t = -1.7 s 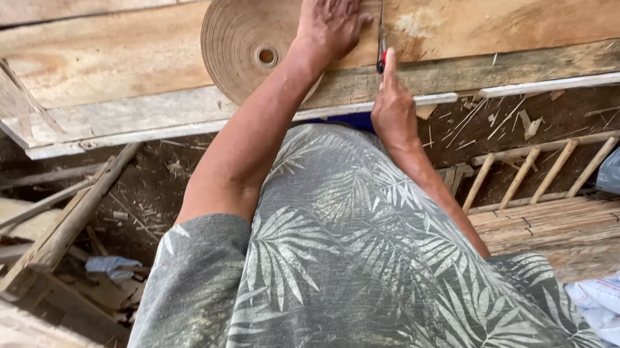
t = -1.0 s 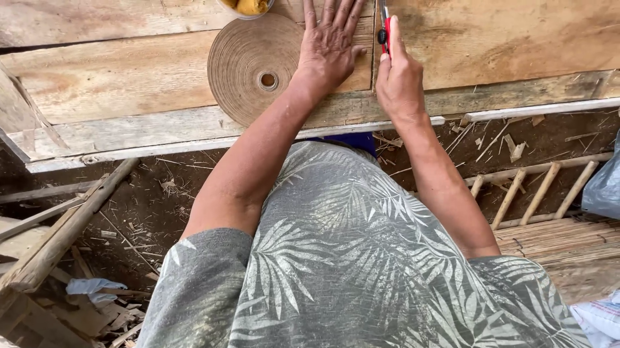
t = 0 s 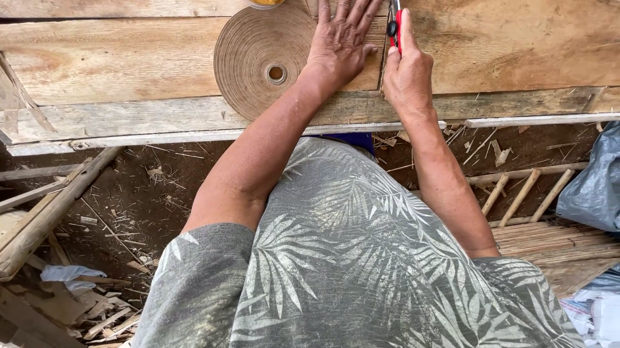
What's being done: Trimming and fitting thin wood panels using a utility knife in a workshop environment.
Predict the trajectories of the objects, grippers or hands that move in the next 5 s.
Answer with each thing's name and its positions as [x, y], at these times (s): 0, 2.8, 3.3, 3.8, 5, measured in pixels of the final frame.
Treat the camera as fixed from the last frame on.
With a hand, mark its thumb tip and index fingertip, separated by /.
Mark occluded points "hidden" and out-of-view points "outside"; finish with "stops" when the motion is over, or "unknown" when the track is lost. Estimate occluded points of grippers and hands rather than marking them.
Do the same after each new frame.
red utility knife: [396, 24] [391, 59] [391, 73] [389, 94] [397, 25]
right hand: [395, 48]/[410, 8] [393, 85]/[408, 50] [393, 98]/[406, 64] [390, 114]/[400, 85] [398, 50]/[412, 9]

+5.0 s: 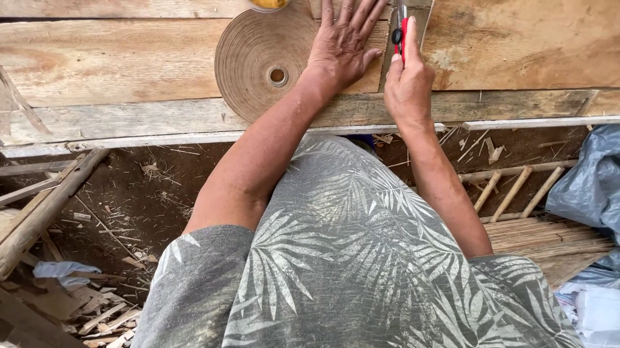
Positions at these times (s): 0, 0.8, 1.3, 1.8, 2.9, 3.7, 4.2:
red utility knife: [401, 33] [393, 54] [390, 80] [390, 109] [505, 14] [505, 14] hidden
right hand: [401, 55]/[416, 16] [391, 79]/[408, 46] [388, 102]/[403, 73] [390, 124]/[401, 98] [399, 46]/[396, 31] [386, 62]/[387, 45] [383, 62]/[383, 57]

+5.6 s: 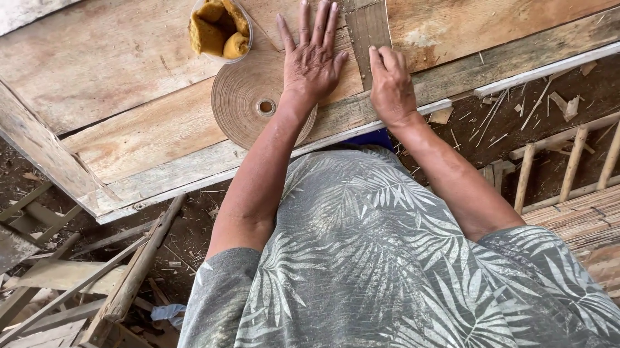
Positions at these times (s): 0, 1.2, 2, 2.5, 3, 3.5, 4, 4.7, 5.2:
right hand: [375, 65]/[371, 48] [365, 70]/[365, 73] [368, 79]/[371, 68] [374, 69]/[374, 76] [411, 132]/[411, 145] [354, 43]/[354, 40] [375, 51]/[374, 64] [377, 61]/[378, 76] unknown

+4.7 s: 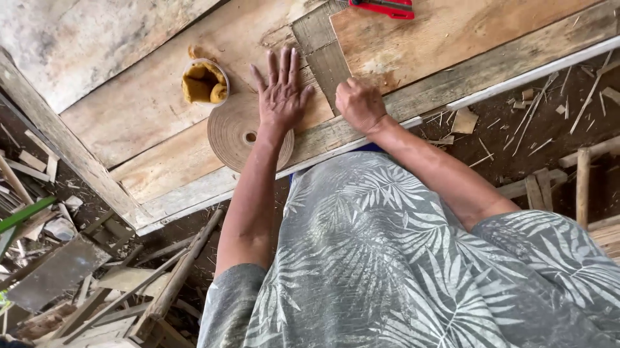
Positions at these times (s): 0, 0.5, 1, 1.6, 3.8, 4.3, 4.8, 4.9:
red utility knife: [385, 6] outside outside [487, 39] hidden hidden hidden outside
long orange-brown thin wood panel: [450, 31] [450, 31] [450, 31] [453, 20] [465, 26] [463, 25] [471, 21] [464, 22]
left hand: [314, 82]/[294, 49] [312, 83]/[294, 50] [312, 84]/[292, 48] [335, 8]/[338, 9] [359, 84]/[353, 16] [359, 83]/[347, 16] stops

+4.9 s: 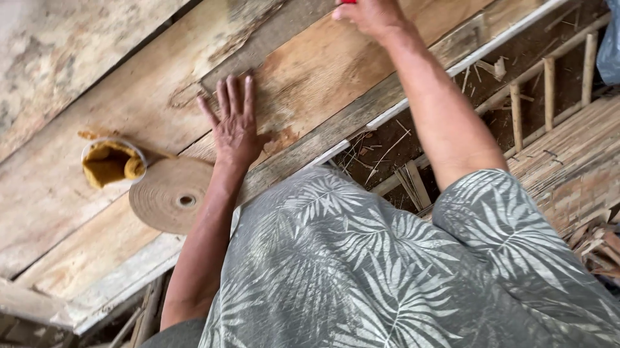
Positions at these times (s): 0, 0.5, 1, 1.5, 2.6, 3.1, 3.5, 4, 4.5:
red utility knife: [348, 2] outside [354, 2] [326, 26] [367, 20] [360, 29] [370, 42] outside outside
long orange-brown thin wood panel: [358, 63] [375, 47] [384, 38] [391, 21] [389, 29] [417, 12] outside outside outside
left hand: [275, 135]/[248, 77] [276, 135]/[248, 75] [276, 130]/[249, 77] [278, 128]/[255, 78] [268, 125]/[260, 84] [329, 92]/[300, 51] [350, 51]/[308, 28] [349, 57]/[305, 39] [349, 62]/[307, 44]
right hand: [334, 14]/[341, 4] [336, 19]/[341, 1] [350, 12]/outside [323, 26]/[326, 16] [358, 39]/[366, 13] [358, 47]/[364, 14] [381, 53]/[371, 30] outside [420, 1]/outside

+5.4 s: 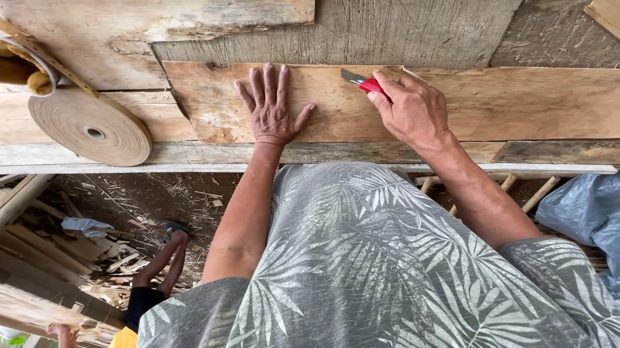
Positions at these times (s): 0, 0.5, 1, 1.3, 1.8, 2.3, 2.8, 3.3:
red utility knife: [368, 84] [376, 82] [407, 81] [433, 81] [468, 65] [512, 85] [487, 225] [439, 175]
left hand: [315, 105]/[283, 66] [315, 106]/[282, 67] [314, 106]/[282, 68] [314, 106]/[282, 67] [314, 102]/[280, 62] [314, 100]/[283, 57] [315, 91]/[294, 54] [308, 96]/[294, 60]
right hand: [373, 96]/[378, 72] [379, 91]/[388, 70] [413, 90]/[416, 74] [444, 90]/[445, 77] [467, 68]/[479, 51] [505, 85]/[507, 89] [483, 196]/[485, 199] [430, 173]/[424, 178]

